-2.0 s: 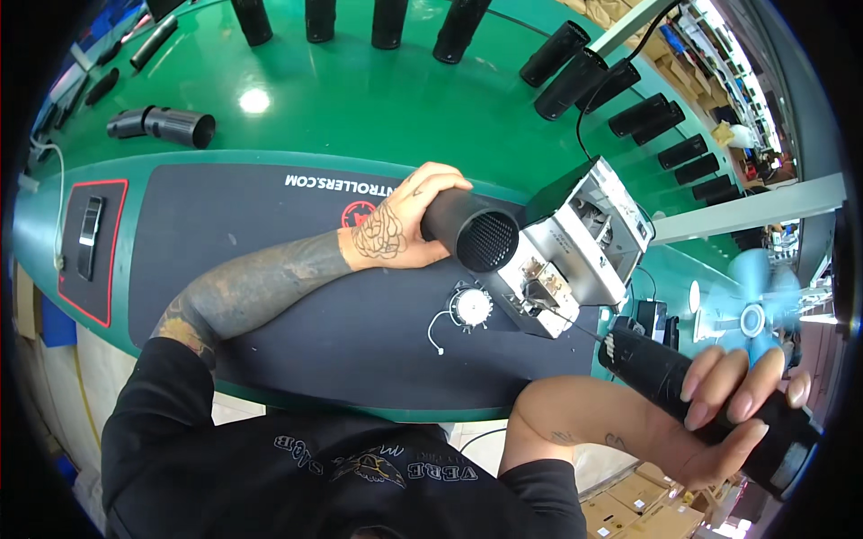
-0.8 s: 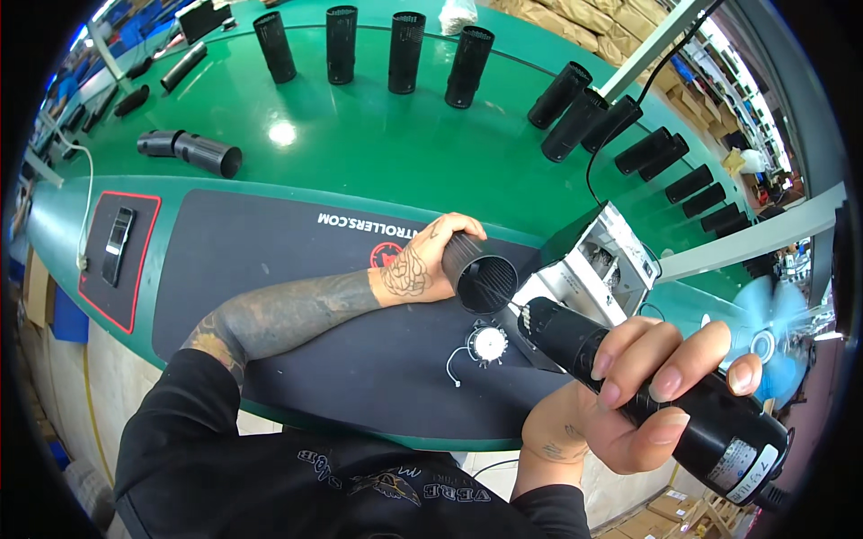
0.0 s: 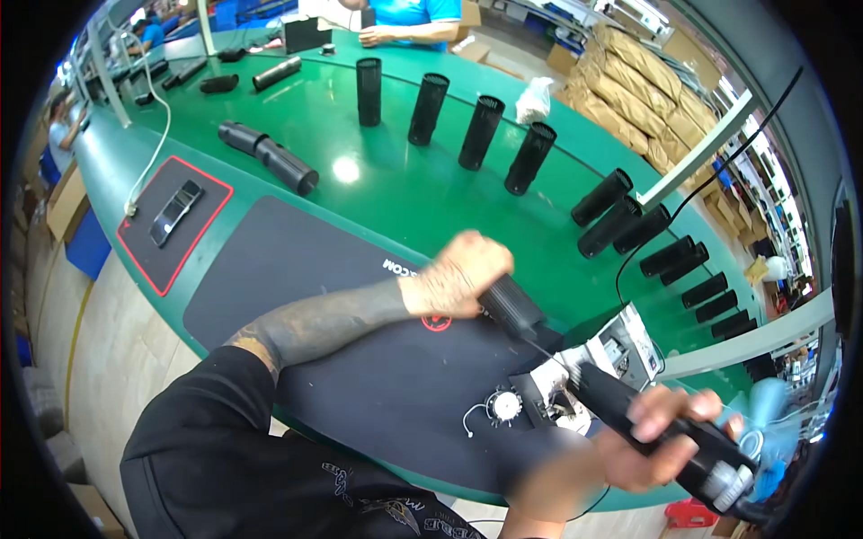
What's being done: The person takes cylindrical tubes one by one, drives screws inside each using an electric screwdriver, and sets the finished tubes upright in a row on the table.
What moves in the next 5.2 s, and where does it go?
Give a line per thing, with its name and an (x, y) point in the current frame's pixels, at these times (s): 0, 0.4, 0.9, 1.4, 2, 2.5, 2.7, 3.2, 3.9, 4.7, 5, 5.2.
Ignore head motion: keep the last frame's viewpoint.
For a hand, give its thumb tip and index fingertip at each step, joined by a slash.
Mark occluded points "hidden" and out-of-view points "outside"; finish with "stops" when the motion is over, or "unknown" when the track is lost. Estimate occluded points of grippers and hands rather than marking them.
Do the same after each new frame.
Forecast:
black electric screwdriver: (654, 431) (700, 478) (687, 450) (668, 442) (636, 445) (630, 393) (636, 393) (659, 449) (658, 461) (639, 409) (655, 461) (661, 464)
black cylindrical tube: (507, 303) (444, 204) stops
black cylindrical tube: (427, 109) (427, 109) (411, 97) (531, 340) (520, 358) (525, 357) (522, 360) (521, 345) (521, 353) (520, 346) (529, 342) (530, 344)
left hand: (481, 290)/(506, 267) (421, 164)/(409, 120) (439, 121)/(428, 121) (517, 365)/(528, 325) (512, 365)/(536, 331) (515, 364)/(538, 330) (512, 364)/(537, 330) (513, 352)/(531, 315) (516, 357)/(537, 324) (515, 360)/(534, 324) (515, 349)/(532, 313) (514, 348)/(532, 312)

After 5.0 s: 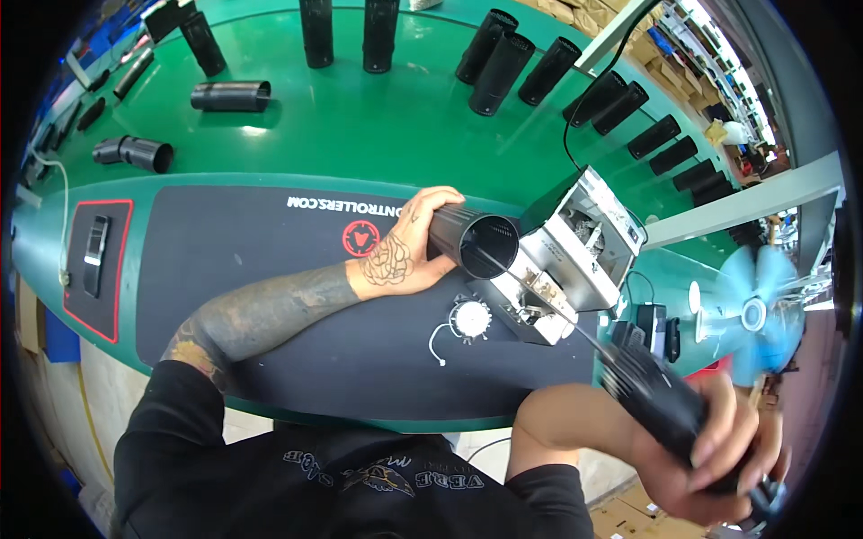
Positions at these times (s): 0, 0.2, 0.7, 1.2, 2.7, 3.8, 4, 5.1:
black electric screwdriver: (685, 429) (695, 436) (706, 424) (668, 363) (698, 445) (593, 387) (625, 398) (702, 372)
black cylindrical tube: (475, 239) (476, 239) (462, 251) (464, 254) (454, 249) (459, 234) (462, 222) (265, 116)
left hand: (453, 256)/(460, 204) (451, 254)/(460, 202) (457, 260)/(468, 211) (449, 257)/(465, 212) (443, 252)/(453, 204) (441, 246)/(446, 199) (414, 225)/(439, 185) (399, 47)/(378, 39)
right hand: (735, 515)/(772, 475) (724, 522)/(772, 475) (764, 478)/(804, 404) (670, 436)/(779, 344) unknown

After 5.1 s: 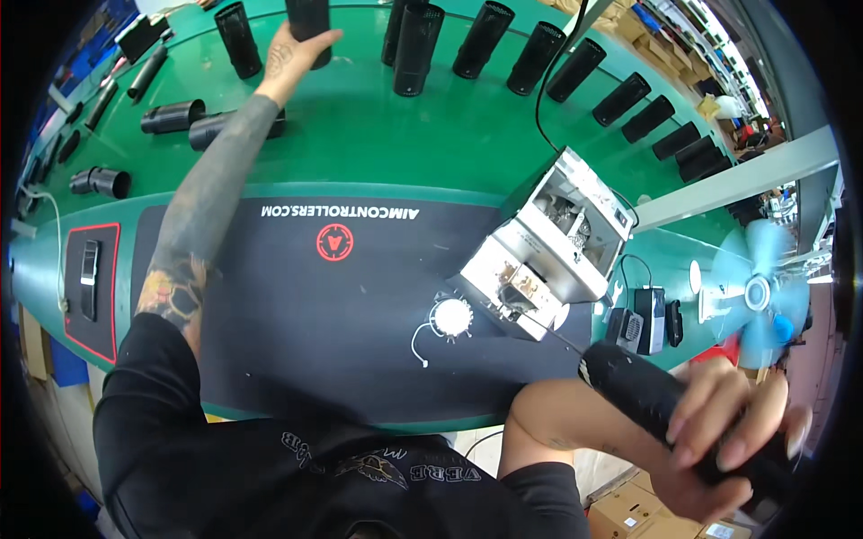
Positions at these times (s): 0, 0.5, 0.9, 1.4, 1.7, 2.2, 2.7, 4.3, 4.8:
black electric screwdriver: (688, 424) (675, 496) (659, 459) (595, 489) (570, 518) (608, 531) (607, 533) (660, 498) (625, 484)
black cylindrical tube: (309, 27) (295, 381) (322, 362) (309, 339) (303, 350) (294, 372) (275, 358) (274, 307) (293, 318)
left hand: (337, 36)/(316, 30) (424, 272)/(423, 218) (421, 273)/(429, 225) (421, 271)/(429, 222) unknown

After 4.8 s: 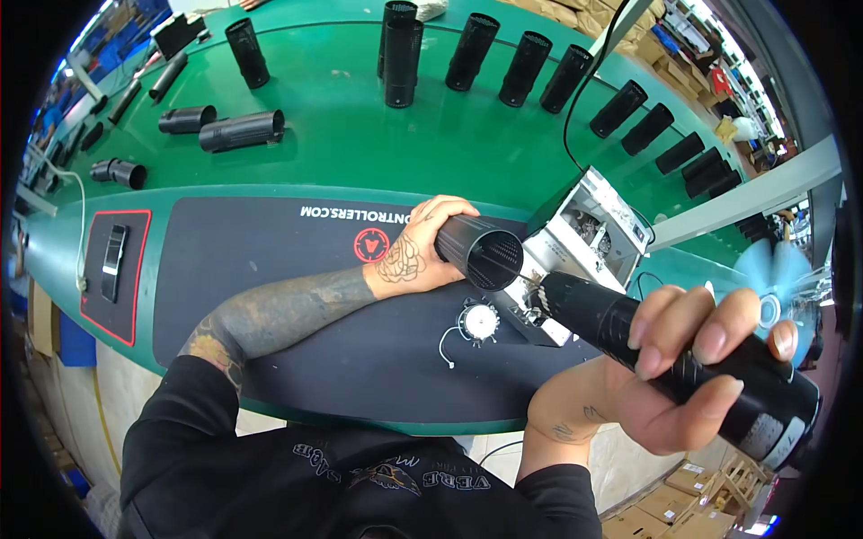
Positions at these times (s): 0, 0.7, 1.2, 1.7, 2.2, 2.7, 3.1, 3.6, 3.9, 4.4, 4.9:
black electric screwdriver: (674, 361) (678, 375) (692, 396) (683, 460) (636, 349) (668, 386) (682, 419) (680, 465) (636, 377) (554, 349) (690, 448)
black cylindrical tube: (482, 245) (481, 240) (481, 253) (478, 252) (473, 248) (475, 238) (479, 236) (472, 250) (468, 248) (469, 243) (471, 203)
right hand: (713, 416)/(785, 338) (727, 478)/(797, 418) (716, 499)/(790, 423) (745, 507)/(779, 477) (644, 420)/(752, 326) (725, 472)/(794, 406) (693, 507)/(778, 449) (712, 515)/(747, 491) (655, 490)/(765, 410) (547, 448)/(688, 374) unknown

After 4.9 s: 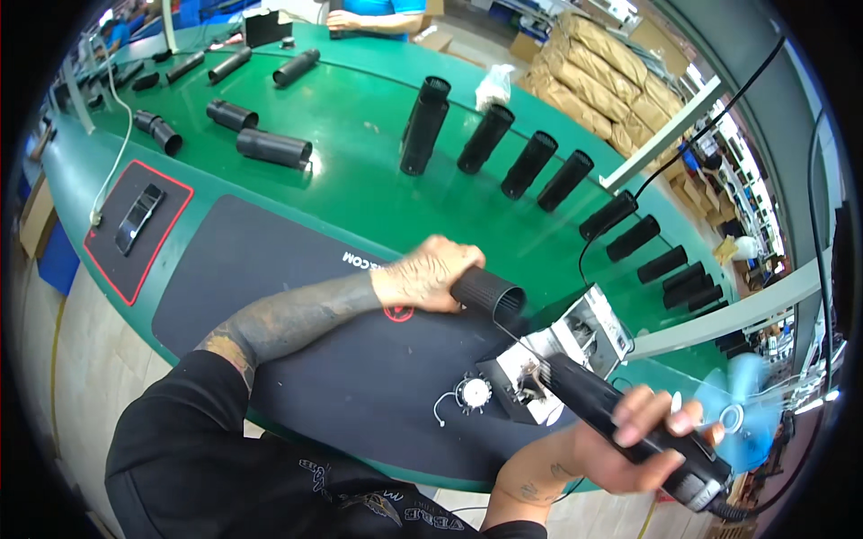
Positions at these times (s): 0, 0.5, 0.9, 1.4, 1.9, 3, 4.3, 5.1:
black electric screwdriver: (631, 429) (678, 476) (654, 470) (641, 445) (610, 429) (597, 381) (613, 393) (608, 363)
black cylindrical tube: (485, 292) (329, 167) stops
black cylindrical tube: (423, 136) (423, 136) (426, 152) (482, 332) (484, 347) (492, 349) (485, 334) (485, 327)
left hand: (450, 289)/(464, 264) (408, 160)/(387, 125) (445, 179)/(425, 159) (478, 342)/(494, 305) (475, 349)/(500, 318) (478, 343)/(501, 316) (476, 335)/(497, 300) (476, 329)/(495, 295)
right hand: (664, 472)/(711, 432) (729, 527)/(761, 469) outside/(724, 478) (706, 489)/(728, 423) (667, 496)/(703, 456) (633, 431)/(674, 380) (662, 442)/(696, 384) (637, 400)/(677, 353)

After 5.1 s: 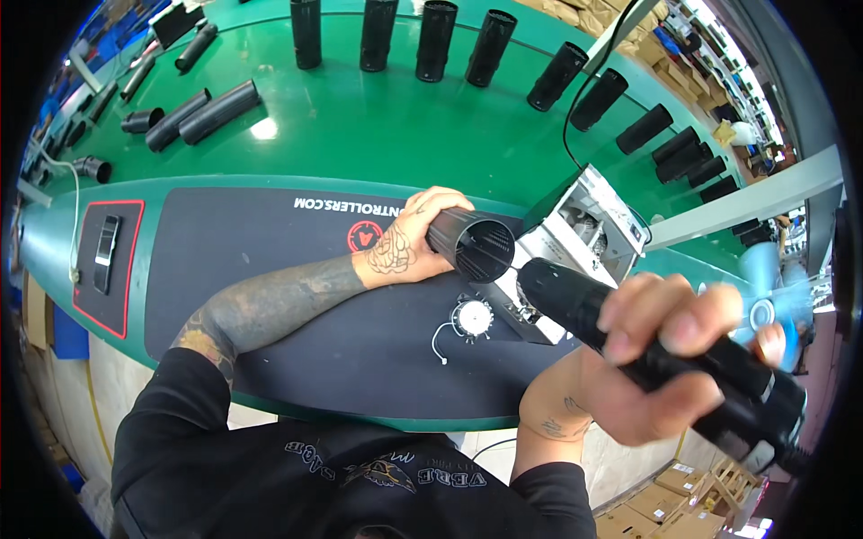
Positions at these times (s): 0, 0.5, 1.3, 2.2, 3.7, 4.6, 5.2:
black electric screwdriver: (658, 357) (671, 427) (644, 365) (672, 416) (604, 354) (647, 388) (691, 425)
black cylindrical tube: (471, 243) (468, 230) (455, 241) (449, 209) (446, 236) (449, 196) (241, 101)
left hand: (456, 253)/(470, 206) (454, 246)/(460, 194) (452, 247)/(463, 202) (451, 240)/(449, 186) (447, 244)/(456, 198) (427, 205)/(447, 172) (359, 146)/(370, 105)
right hand: (700, 437)/(776, 358) outside/(765, 500) (699, 465)/(778, 382) (720, 534)/(769, 484) (640, 444)/(751, 356) (674, 478)/(764, 410) (735, 498)/(788, 423)

